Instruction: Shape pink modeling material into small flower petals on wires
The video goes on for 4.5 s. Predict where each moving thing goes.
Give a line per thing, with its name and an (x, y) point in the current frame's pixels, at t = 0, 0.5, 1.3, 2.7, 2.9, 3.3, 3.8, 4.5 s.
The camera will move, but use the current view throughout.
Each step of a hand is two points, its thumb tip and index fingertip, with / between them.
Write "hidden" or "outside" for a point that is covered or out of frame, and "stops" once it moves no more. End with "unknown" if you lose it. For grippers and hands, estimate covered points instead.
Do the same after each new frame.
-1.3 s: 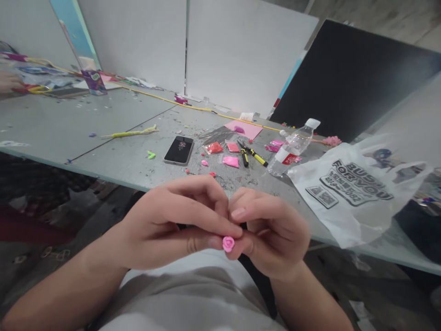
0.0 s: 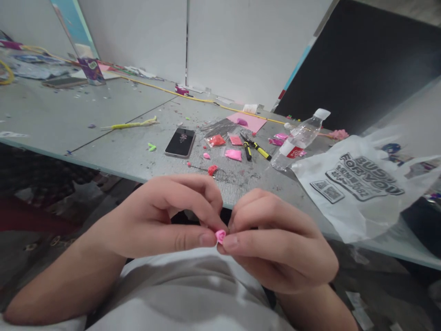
small pink clay rose: (220, 236) (220, 240) (215, 239) (209, 207) (210, 209) (210, 209) (206, 202) (203, 199)
left hand: (223, 247)/(228, 246) (227, 249)/(229, 249) (216, 241)/(222, 247) (209, 206)/(212, 219) (209, 208)/(214, 214) (206, 207)/(212, 206) (207, 203)/(208, 200) (204, 201)/(204, 196)
right hand: (228, 241)/(220, 255) (226, 247)/(220, 255) (224, 242)/(222, 250) (215, 214)/(209, 204) (214, 216)/(206, 207) (216, 217)/(208, 206) (214, 214)/(211, 202) (210, 203)/(205, 203)

